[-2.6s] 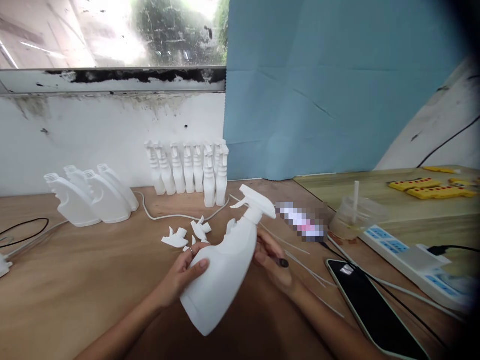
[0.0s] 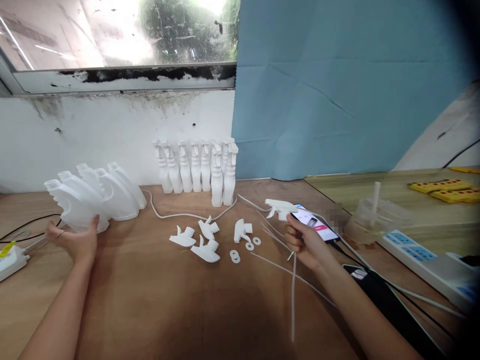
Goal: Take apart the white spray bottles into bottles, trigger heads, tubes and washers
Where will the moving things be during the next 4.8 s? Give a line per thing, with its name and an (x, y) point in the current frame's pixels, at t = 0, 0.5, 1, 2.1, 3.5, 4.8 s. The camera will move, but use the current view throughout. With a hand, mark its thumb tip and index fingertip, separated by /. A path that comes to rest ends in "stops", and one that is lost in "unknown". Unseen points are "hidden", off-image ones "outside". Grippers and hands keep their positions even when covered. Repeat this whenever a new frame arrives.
white trigger spray head: (281, 209) (272, 210) (229, 258) (215, 259) hidden (216, 267)
metal tweezers: hidden (286, 232) (258, 280) (260, 279) (262, 276) (264, 261)
thin translucent dip tube: (293, 292) (304, 290) (283, 255) stops
left hand: (100, 218)/(57, 219) (185, 245)/(185, 235) (227, 262)/(228, 257) (215, 244)/(217, 248) unknown
right hand: (285, 216)/(296, 228) (278, 222)/(274, 208) (238, 275)/(228, 247) (244, 268)/(232, 263) (241, 263)/(229, 264) (240, 255)/(246, 269)

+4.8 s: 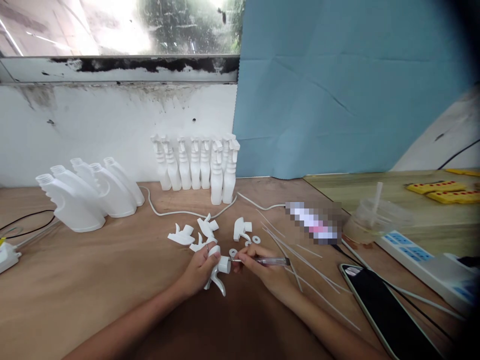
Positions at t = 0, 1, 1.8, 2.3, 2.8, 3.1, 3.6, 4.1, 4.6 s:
white plastic bottle: (217, 184) (217, 184) (217, 184) (217, 184) (217, 180) (213, 178) (226, 261) (221, 260) (220, 265)
white trigger spray head: (217, 147) (217, 147) (217, 147) (217, 147) (217, 147) (223, 148) (286, 205) (281, 220) (278, 224)
metal tweezers: (266, 261) (268, 282) (278, 268) (278, 266) (280, 265) (283, 263) (289, 260) (300, 242) (295, 244)
small white washer: hidden (223, 261) (250, 244) (246, 247) stops
left hand: (221, 250)/(217, 259) (220, 248)/(220, 271) (220, 264)/(216, 260) (214, 229)/(212, 214) (223, 196)/(215, 183) (213, 193)/(208, 181) (204, 261)/(205, 246) (199, 267)/(199, 246) (193, 247)/(200, 247)
right hand: (241, 255)/(247, 268) (239, 271)/(230, 260) (256, 245)/(245, 236) (257, 243)/(246, 239) (260, 243)/(249, 239) (265, 240)/(253, 234) (268, 260)/(257, 239) (273, 230)/(278, 240) (271, 234)/(260, 226)

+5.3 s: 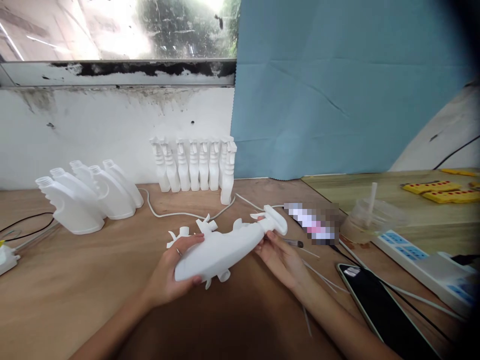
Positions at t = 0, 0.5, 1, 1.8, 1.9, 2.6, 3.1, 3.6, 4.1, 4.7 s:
white plastic bottle: (216, 254) (208, 268) (127, 206) (105, 204) stops
white trigger spray head: (272, 220) (279, 229) (292, 212) (273, 218) (272, 219) (272, 217) (273, 214) (266, 212) (238, 235) (207, 249)
metal tweezers: (293, 242) (300, 251) (305, 235) (286, 240) (285, 241) (301, 232) (292, 232) (277, 242) (265, 268) (274, 266)
thin translucent dip tube: hidden hidden (250, 266) (239, 286) (228, 284) (293, 300) (314, 301) hidden hidden (288, 266)
left hand: (203, 278)/(203, 240) (178, 247)/(198, 253) (106, 224)/(137, 206) unknown
right hand: (267, 230)/(269, 230) (277, 243)/(267, 226) (295, 217)/(292, 211) (274, 223)/(265, 220) (273, 225)/(263, 222) (275, 220)/(274, 232) (274, 220)/(270, 227) (269, 224)/(268, 211) (252, 245)/(245, 230) (257, 251)/(240, 244)

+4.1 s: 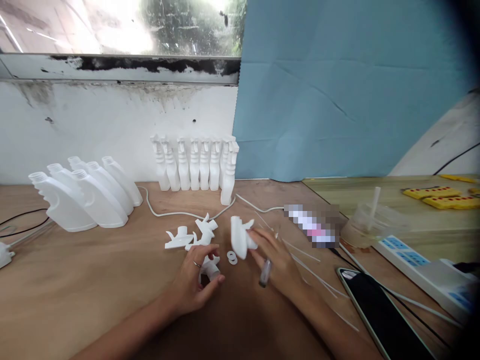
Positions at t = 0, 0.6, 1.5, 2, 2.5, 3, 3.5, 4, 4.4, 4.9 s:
white trigger spray head: (240, 237) (207, 251) (209, 256) (208, 257) (207, 257) (207, 259) stops
metal tweezers: (265, 271) (275, 269) (255, 283) (254, 275) (255, 282) (252, 291) (255, 274) (254, 272) (252, 270) (251, 269)
left hand: (219, 278)/(218, 250) (214, 260)/(203, 244) (215, 263)/(204, 251) (212, 264)/(204, 252) (207, 262)/(201, 250) (209, 266)/(204, 253) (208, 273)/(204, 253) stops
right hand: (253, 247)/(246, 232) (258, 254)/(240, 245) (233, 270)/(223, 262) (231, 267)/(229, 264) (230, 271)/(227, 272) (229, 275)/(223, 279) (232, 272)/(232, 276) (231, 270)/(233, 274) stops

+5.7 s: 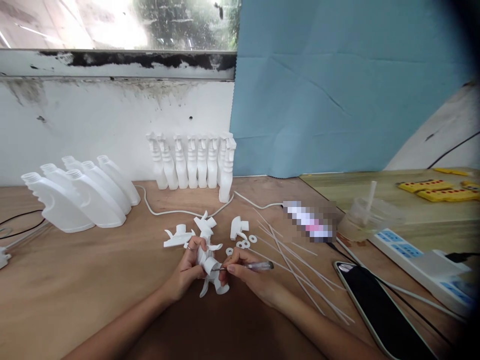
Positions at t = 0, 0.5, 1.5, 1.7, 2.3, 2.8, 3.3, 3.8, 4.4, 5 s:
white trigger spray head: (208, 260) (208, 257) (207, 255) (210, 254) (211, 253) (199, 246) (205, 250) (198, 247) (180, 260) (181, 264)
metal tweezers: (251, 266) (251, 265) (248, 301) (248, 292) (256, 289) (266, 272) (255, 286) (260, 276) (269, 249) (276, 251)
small white washer: hidden hidden hidden hidden hidden (210, 246) (218, 251) (232, 249) (236, 243) (236, 243)
left hand: (208, 273)/(203, 251) (209, 269)/(202, 248) (211, 262)/(202, 246) (213, 265)/(204, 245) (213, 262)/(208, 244) (201, 252)/(194, 235) (207, 259)/(201, 242) (200, 256)/(196, 238) (183, 260)/(190, 251) (180, 253)/(186, 248)
right hand: (230, 265)/(233, 270) (230, 266)/(232, 270) (227, 280)/(216, 283) (228, 273)/(219, 272) (233, 272)/(225, 263) (244, 253)/(233, 247) (235, 261)/(226, 253) (245, 251)/(237, 248) (258, 244)/(259, 241) (270, 249)/(272, 253)

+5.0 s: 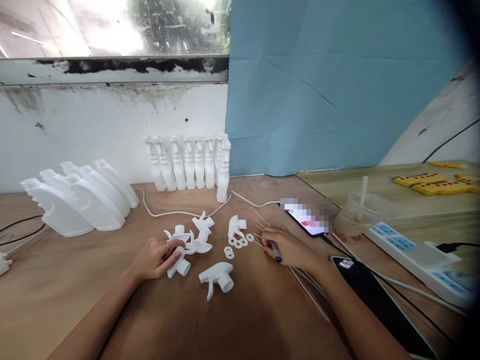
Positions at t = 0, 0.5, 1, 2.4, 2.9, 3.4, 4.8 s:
white plastic bottle: (223, 181) (223, 181) (224, 173) hidden hidden hidden (45, 226)
white trigger spray head: (226, 144) (226, 144) (229, 144) (311, 218) (301, 200) (287, 207) (265, 211)
metal tweezers: (272, 248) (270, 238) (274, 233) (328, 209) (320, 224) (316, 221) (283, 243)
thin translucent dip tube: hidden hidden hidden (273, 258) (288, 287) (304, 285) hidden
left hand: (178, 253)/(185, 249) (190, 228)/(191, 226) (227, 186)/(220, 175) unknown
right hand: (267, 246)/(268, 250) (265, 230)/(264, 233) (270, 223)/(268, 228) (307, 225)/(296, 210) (302, 204)/(293, 209) (285, 211)/(282, 213) (266, 221)/(268, 211)

